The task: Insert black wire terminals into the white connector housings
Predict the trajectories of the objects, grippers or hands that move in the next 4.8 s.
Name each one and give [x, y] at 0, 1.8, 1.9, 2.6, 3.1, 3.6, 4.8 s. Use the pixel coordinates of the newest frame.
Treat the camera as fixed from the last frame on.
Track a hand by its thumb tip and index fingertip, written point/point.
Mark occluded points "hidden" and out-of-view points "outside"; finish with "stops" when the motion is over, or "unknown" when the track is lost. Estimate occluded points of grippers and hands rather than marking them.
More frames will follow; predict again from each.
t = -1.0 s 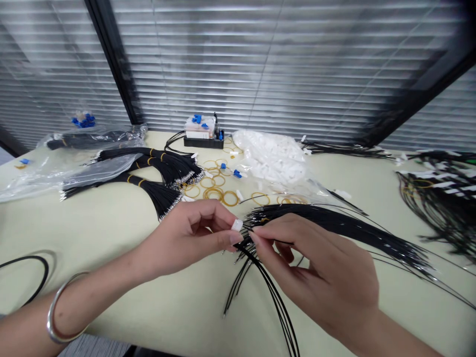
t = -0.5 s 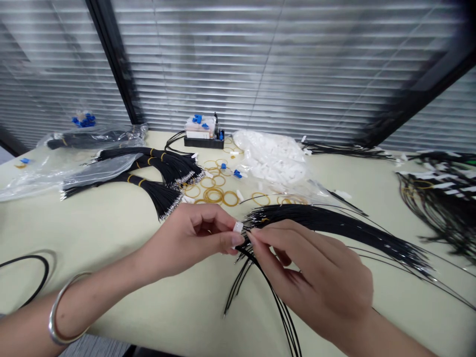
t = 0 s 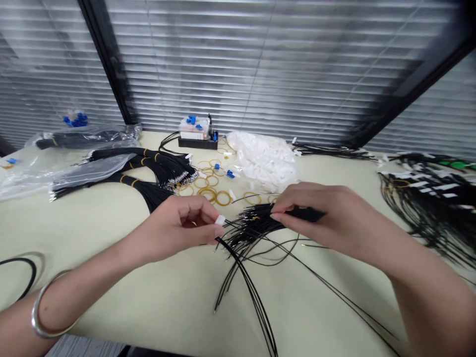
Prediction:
white connector housing with black wires: [220, 220] [221, 220] [221, 217] [225, 226] [226, 225] [227, 225] [230, 229]
left hand: [226, 231]/[220, 230] [227, 232]/[221, 229] [227, 228]/[220, 224] [231, 238]/[227, 236] [232, 237]/[228, 233] [233, 238]/[229, 234] [234, 240]/[234, 236]

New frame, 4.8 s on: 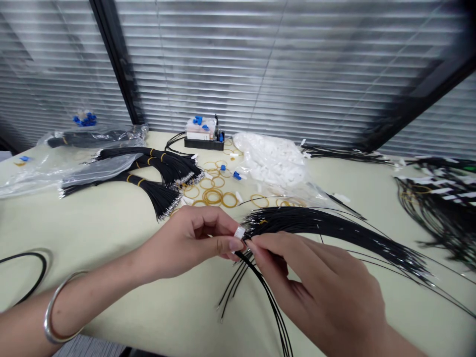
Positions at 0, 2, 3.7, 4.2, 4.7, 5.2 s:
white connector housing with black wires: [239, 233] hidden [242, 256] [240, 247] stops
black wire with terminal: hidden hidden hidden [273, 247] [265, 250] [264, 253]
right hand: [261, 244]/[258, 248] [282, 216]/[273, 215] unknown

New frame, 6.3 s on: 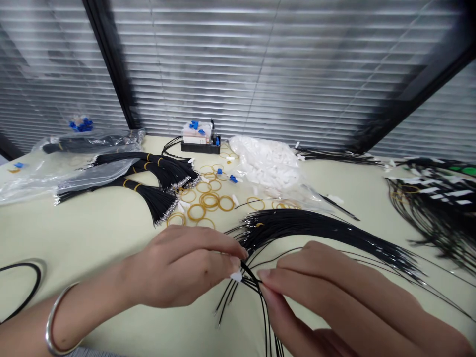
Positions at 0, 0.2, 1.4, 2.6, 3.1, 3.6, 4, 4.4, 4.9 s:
white connector housing with black wires: [237, 276] [236, 272] [229, 235] [226, 233] [226, 234] [226, 235] [222, 234] [226, 235] [226, 236]
black wire with terminal: [257, 279] [255, 278] [243, 242] [237, 237] [237, 239] [237, 241] hidden hidden hidden
left hand: [232, 266]/[235, 271] [230, 266]/[234, 270] [229, 239]/[228, 239] [222, 236]/[223, 237] [224, 237]/[224, 237] [221, 237]/[224, 239] [219, 239]/[219, 239] [224, 240]/[224, 241] [225, 241]/[224, 242]
right hand: [274, 279]/[273, 292] [275, 277]/[270, 291] [253, 242]/[245, 251] [243, 239]/[237, 244] [244, 238]/[241, 247] [242, 242]/[238, 251] [257, 228]/[251, 230] [252, 236]/[246, 238] [258, 230]/[252, 227]

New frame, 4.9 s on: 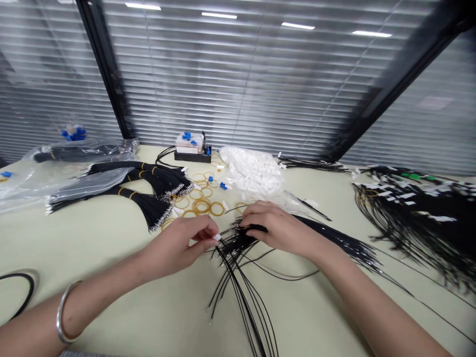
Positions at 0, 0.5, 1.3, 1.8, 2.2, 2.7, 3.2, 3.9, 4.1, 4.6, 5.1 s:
white connector housing with black wires: [216, 237] [217, 238] [217, 238] [217, 238] [217, 237] [218, 238] [213, 228] [212, 232] [212, 234] [213, 239] [213, 241]
black wire with terminal: hidden hidden [286, 198] [268, 208] [253, 215] [236, 225] [231, 231] [232, 240] [233, 242] [230, 247] [229, 249]
left hand: [216, 241]/[215, 242] [217, 242]/[215, 243] [216, 242]/[215, 242] [216, 242]/[216, 242] [216, 240]/[217, 240] [215, 238]/[218, 237] [210, 229]/[213, 228] [210, 234]/[215, 234] [211, 234]/[214, 235] [209, 237]/[213, 242] [210, 237]/[213, 243]
right hand: [245, 231]/[240, 229] [237, 227]/[231, 229] [298, 180]/[293, 175] unknown

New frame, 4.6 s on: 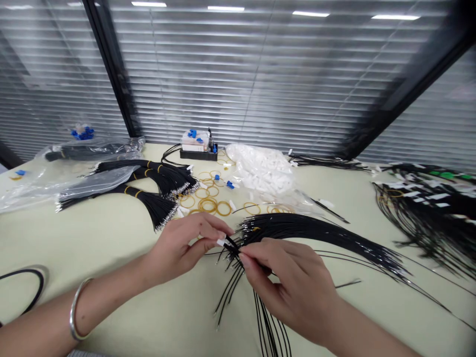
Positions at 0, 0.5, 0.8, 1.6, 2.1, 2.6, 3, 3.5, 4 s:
white connector housing with black wires: [221, 242] [221, 244] [222, 247] [226, 256] [227, 252] [231, 261] [228, 255] [228, 248] [225, 241]
black wire with terminal: [239, 252] [239, 254] [238, 256] [235, 258] [234, 255] [284, 306] [300, 309] [303, 308] [301, 319]
left hand: [216, 240]/[221, 246] [217, 240]/[221, 247] [220, 243]/[223, 251] [223, 250]/[227, 261] [222, 248]/[229, 254] [226, 256]/[233, 262] [224, 255]/[232, 256] [221, 248]/[231, 246] [222, 245]/[229, 242]
right hand: [248, 257]/[245, 260] [249, 258]/[245, 262] [250, 260]/[246, 263] [246, 262]/[246, 270] [245, 259]/[244, 268] [257, 241]/[254, 247] [265, 220]/[257, 222] [277, 216]/[268, 218] [271, 220]/[270, 227]

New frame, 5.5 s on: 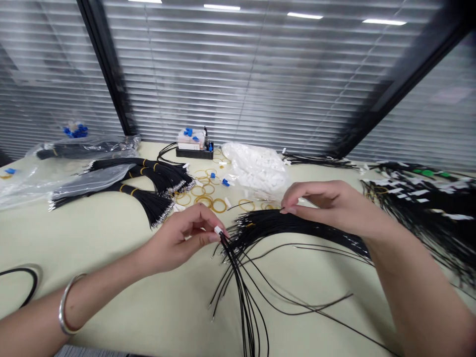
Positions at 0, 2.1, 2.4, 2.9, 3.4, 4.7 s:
white connector housing with black wires: [218, 230] [219, 239] [218, 243] [219, 249] [219, 251] [220, 254]
black wire with terminal: [283, 209] [247, 224] [235, 245] [232, 250] [231, 252] [234, 257]
left hand: [218, 236]/[219, 232] [217, 241]/[224, 239] [214, 244]/[222, 245] [213, 248]/[218, 249] [216, 251]/[218, 252] [217, 247]/[226, 245]
right hand: [288, 211]/[285, 210] [278, 240]/[259, 227] [247, 244]/[240, 250] [245, 252]/[241, 256] [241, 248]/[236, 257] [248, 254]/[243, 256]

